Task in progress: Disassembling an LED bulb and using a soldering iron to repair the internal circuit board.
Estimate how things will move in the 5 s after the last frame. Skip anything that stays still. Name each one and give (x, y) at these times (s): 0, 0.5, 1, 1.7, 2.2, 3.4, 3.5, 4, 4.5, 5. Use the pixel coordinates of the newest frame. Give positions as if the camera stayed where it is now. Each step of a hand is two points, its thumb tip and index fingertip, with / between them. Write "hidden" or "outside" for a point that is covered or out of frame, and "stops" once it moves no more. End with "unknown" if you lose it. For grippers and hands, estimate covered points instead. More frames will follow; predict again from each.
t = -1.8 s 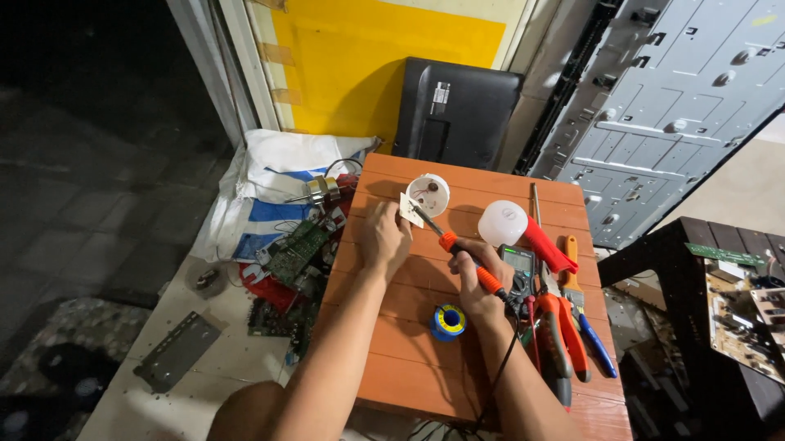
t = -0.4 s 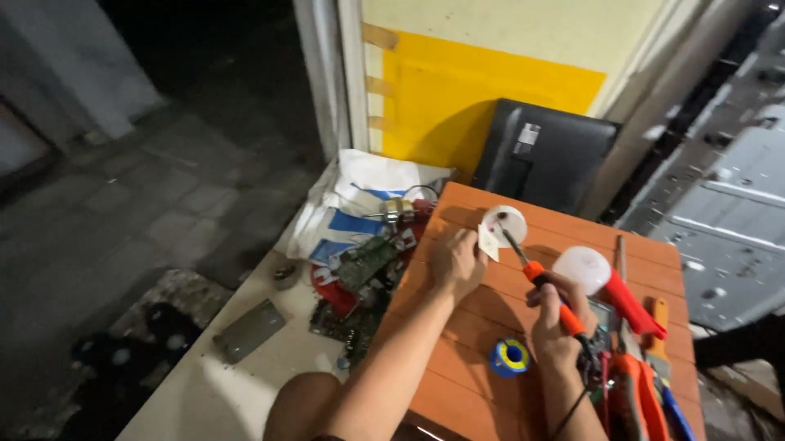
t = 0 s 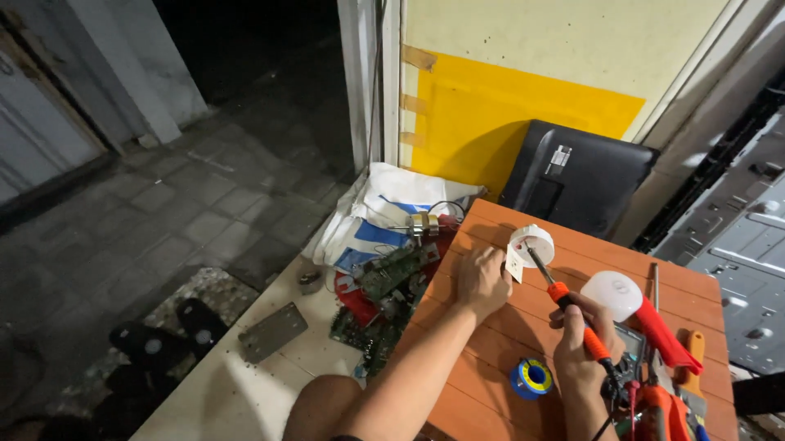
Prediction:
orange-handled soldering iron: (568, 304) (569, 298) (576, 300) (567, 295) (571, 305) (553, 310) stops
white square LED circuit board: (514, 263) (506, 252) (507, 253) (503, 251) (511, 252) (510, 248) stops
left hand: (504, 269)/(504, 267) (497, 262)/(496, 254) stops
right hand: (577, 311)/(574, 300) (574, 307)/(572, 292) (589, 312)/(579, 291) (567, 312)/(569, 292) (572, 313)/(576, 297) (555, 316)/(554, 300) (553, 316)/(553, 300) (553, 315)/(555, 301) (551, 315)/(552, 302) (547, 316)/(550, 303)

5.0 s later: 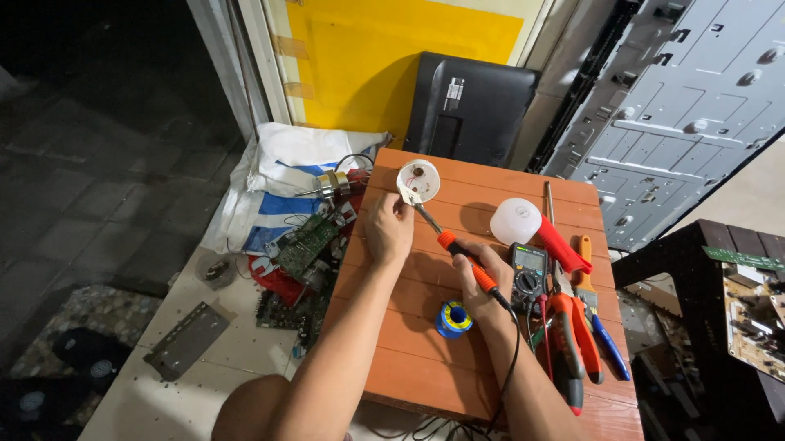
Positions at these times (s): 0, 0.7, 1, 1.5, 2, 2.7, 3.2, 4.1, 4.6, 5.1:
orange-handled soldering iron: (456, 250) (462, 249) (489, 233) (511, 232) (510, 234) (492, 238) (471, 250) (467, 253) stops
blue solder wire spool: (453, 320) (453, 320) (453, 320) (457, 327) (467, 283) (436, 282) (408, 250) stops
left hand: (406, 207)/(404, 204) (404, 209)/(404, 203) (406, 219)/(405, 208) (484, 296)/(444, 281) (463, 279)/(470, 259) (453, 266)/(452, 265) (399, 225)/(397, 230) (403, 228)/(401, 233) stops
right hand: (457, 257)/(458, 243) (465, 249)/(466, 233) (491, 240)/(490, 220) (510, 237)/(510, 219) (495, 236)/(506, 217) (476, 244)/(486, 230) (477, 252)/(470, 242) (478, 254)/(467, 245) (477, 254)/(466, 245) (468, 260)/(462, 249)

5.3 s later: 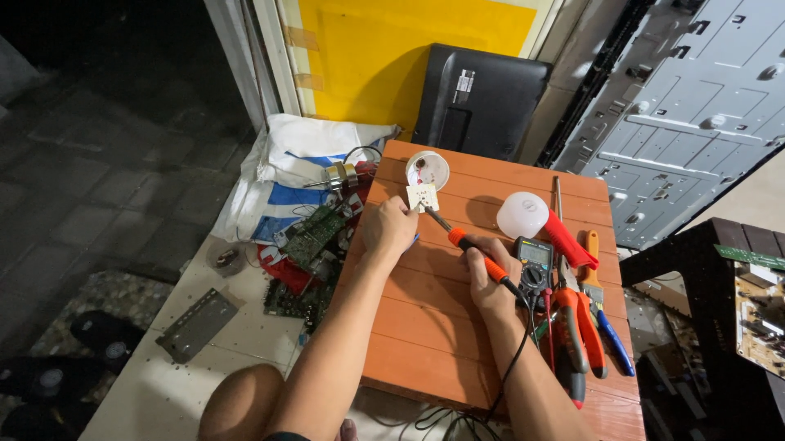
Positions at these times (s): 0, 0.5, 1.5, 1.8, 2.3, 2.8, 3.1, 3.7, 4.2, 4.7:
orange-handled soldering iron: (467, 245) (467, 245) (468, 245) (469, 244) (468, 244) (478, 242) (483, 237) (490, 234) (494, 222) (492, 217)
white square LED circuit board: (422, 197) (422, 197) (422, 197) (422, 197) (422, 197) (422, 197) (424, 195) (431, 196) (441, 204) (464, 216)
white LED bulb housing: (428, 169) (428, 169) (428, 169) (428, 169) (428, 169) (428, 169) (428, 169) (432, 179) (444, 190) (463, 210)
blue solder wire spool: (413, 239) (412, 237) (416, 236) (417, 235) (418, 239) (423, 260) stops
left hand: (410, 217)/(409, 221) (412, 216)/(410, 220) (416, 215)/(411, 219) (418, 214)/(412, 218) (416, 216)/(410, 220) (424, 227)/(417, 239) (412, 198)/(406, 198) (421, 190)/(420, 192) (433, 191)/(431, 200) (457, 201)/(456, 212)
right hand: (472, 249)/(466, 239) (474, 250)/(467, 238) (475, 250)/(467, 238) (475, 249)/(469, 238) (475, 249)/(468, 237) (484, 244)/(476, 232) (491, 242)/(484, 229) (499, 240)/(492, 226) (474, 238)/(490, 215) (470, 234)/(494, 206)

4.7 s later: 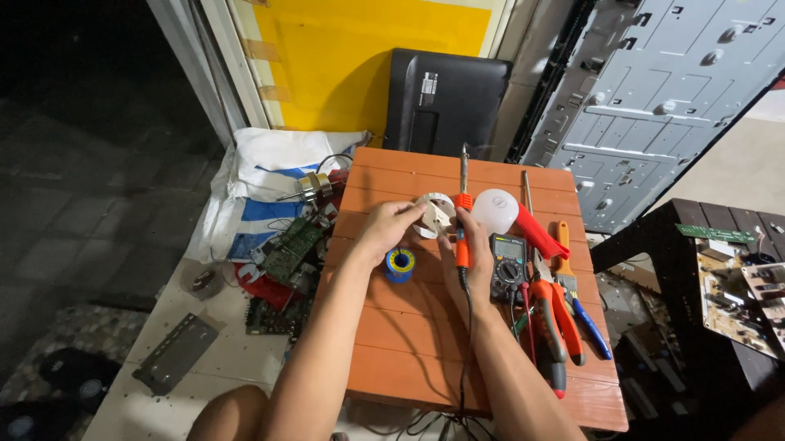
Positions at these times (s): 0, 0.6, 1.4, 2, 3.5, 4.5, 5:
orange-handled soldering iron: (462, 217) (469, 218) (441, 239) stops
white square LED circuit board: (435, 218) (439, 218) (387, 190) (391, 188) (387, 197) stops
white LED bulb housing: (434, 212) (440, 212) (382, 177) (397, 180) stops
left hand: (427, 204)/(428, 215) (430, 230)/(433, 222) (380, 203)/(380, 196) (382, 197)/(380, 192) (378, 209)/(378, 204) stops
right hand: (443, 235)/(463, 206) (450, 233)/(469, 207) (449, 244)/(441, 228) (449, 244)/(441, 228) (447, 242)/(434, 229) stops

